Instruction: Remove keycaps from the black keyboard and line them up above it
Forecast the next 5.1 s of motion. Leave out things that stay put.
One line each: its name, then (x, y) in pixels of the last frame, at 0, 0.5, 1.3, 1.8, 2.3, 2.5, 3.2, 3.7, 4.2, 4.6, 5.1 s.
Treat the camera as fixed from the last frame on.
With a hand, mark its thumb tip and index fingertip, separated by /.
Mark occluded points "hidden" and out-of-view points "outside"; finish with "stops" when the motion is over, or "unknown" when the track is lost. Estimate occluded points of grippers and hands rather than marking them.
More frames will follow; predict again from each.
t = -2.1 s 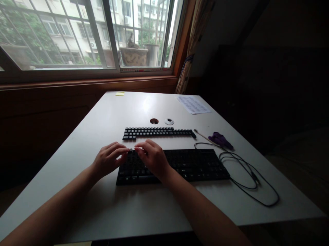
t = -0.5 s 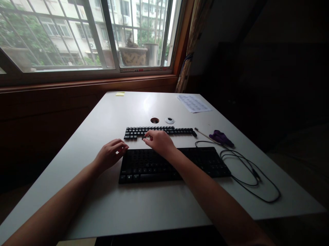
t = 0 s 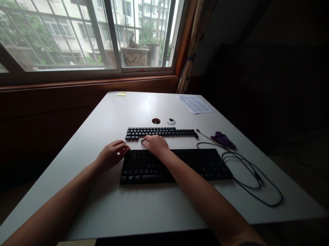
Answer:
left hand: (128, 150)/(129, 151) (128, 150)/(130, 151) (129, 151)/(132, 150) (134, 151)/(138, 143) (135, 150)/(137, 143) (135, 150)/(138, 143) (135, 150)/(136, 143) (135, 150)/(137, 143) (135, 150)/(137, 143) (134, 150)/(137, 142) (126, 142)/(126, 138)

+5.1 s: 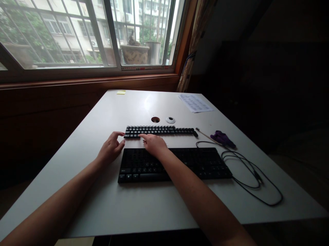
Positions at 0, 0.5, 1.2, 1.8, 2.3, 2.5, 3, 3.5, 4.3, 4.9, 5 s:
wire keycap puller with black handle: hidden hidden hidden hidden hidden (154, 132) (167, 136) (154, 150) (150, 152) (153, 150) (152, 150)
left hand: (124, 141)/(125, 136) (122, 141)/(122, 136) (122, 142)/(121, 136) (122, 141)/(121, 136) (121, 141)/(121, 140) (121, 143)/(122, 144) (124, 145)/(124, 147) (127, 150)/(129, 150) (127, 150)/(129, 150) (126, 150)/(130, 146) (127, 151)/(131, 147)
right hand: (146, 142)/(140, 134) (146, 141)/(141, 135) (146, 142)/(142, 137) (145, 142)/(141, 137) (148, 134)/(145, 134) (152, 128)/(149, 132) (169, 119)/(165, 129) (150, 139)/(154, 149) (144, 144)/(153, 154) (151, 137)/(154, 148) (153, 135)/(154, 145)

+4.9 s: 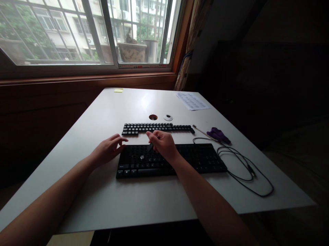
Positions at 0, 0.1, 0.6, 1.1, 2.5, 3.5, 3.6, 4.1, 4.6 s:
black keycap: (142, 157) (140, 155) (135, 152) (133, 154) (132, 151) (130, 147) stops
wire keycap puller with black handle: (151, 145) (149, 145) (147, 143) (145, 144) stops
left hand: (124, 146)/(128, 142) (124, 147)/(129, 143) (132, 158)/(136, 150) (132, 156)/(133, 153) (131, 155)/(131, 155) (130, 150)/(133, 145) stops

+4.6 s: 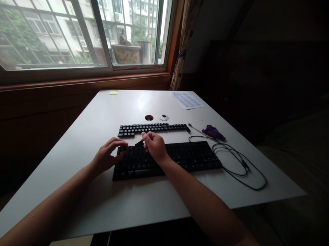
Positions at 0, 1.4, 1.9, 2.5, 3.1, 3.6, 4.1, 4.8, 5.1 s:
wire keycap puller with black handle: (139, 144) (139, 144) (139, 144) (141, 141) (150, 131) (155, 133) (147, 137) (137, 147) (137, 149)
right hand: (144, 133)/(143, 142) (143, 133)/(142, 142) (143, 133)/(142, 142) (145, 131)/(146, 139) (150, 128)/(153, 131) (160, 126)/(160, 128) (143, 137)/(143, 137) (133, 151)/(131, 147) (132, 154)/(129, 148)

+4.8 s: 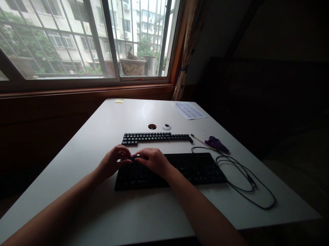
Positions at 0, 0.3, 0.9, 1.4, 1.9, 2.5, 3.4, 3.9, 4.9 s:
black keycap: (132, 158) (133, 159) (138, 152) (141, 147) (142, 146) (140, 146) (140, 146) stops
wire keycap puller with black handle: (140, 156) (140, 158) (145, 152) (146, 147) (147, 147) (144, 149) stops
left hand: (130, 161)/(127, 152) (130, 162)/(127, 153) (128, 159)/(130, 152) (127, 157)/(130, 156) stops
right hand: (137, 160)/(135, 156) (135, 163)/(133, 157) (141, 155)/(139, 150) (142, 149)/(142, 146) (144, 148)/(142, 144) (145, 150)/(139, 145) (145, 151)/(140, 146) (145, 150)/(140, 143) (145, 150)/(140, 142)

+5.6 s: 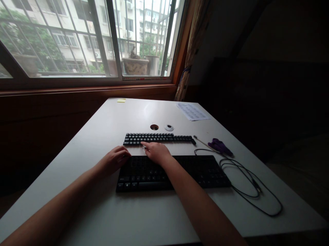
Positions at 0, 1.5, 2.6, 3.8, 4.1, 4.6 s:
wire keycap puller with black handle: (146, 148) (156, 159) (157, 162) (156, 161) (155, 162) (156, 159)
left hand: (128, 157)/(131, 158) (124, 158)/(125, 159) (125, 158)/(127, 158) (129, 161)/(132, 160) (139, 169)/(142, 164) (140, 169)/(141, 166)
right hand: (146, 150)/(142, 142) (154, 153)/(155, 158) (158, 151)/(159, 159) (157, 152)/(158, 159) (155, 153)/(156, 160) (158, 150)/(158, 158)

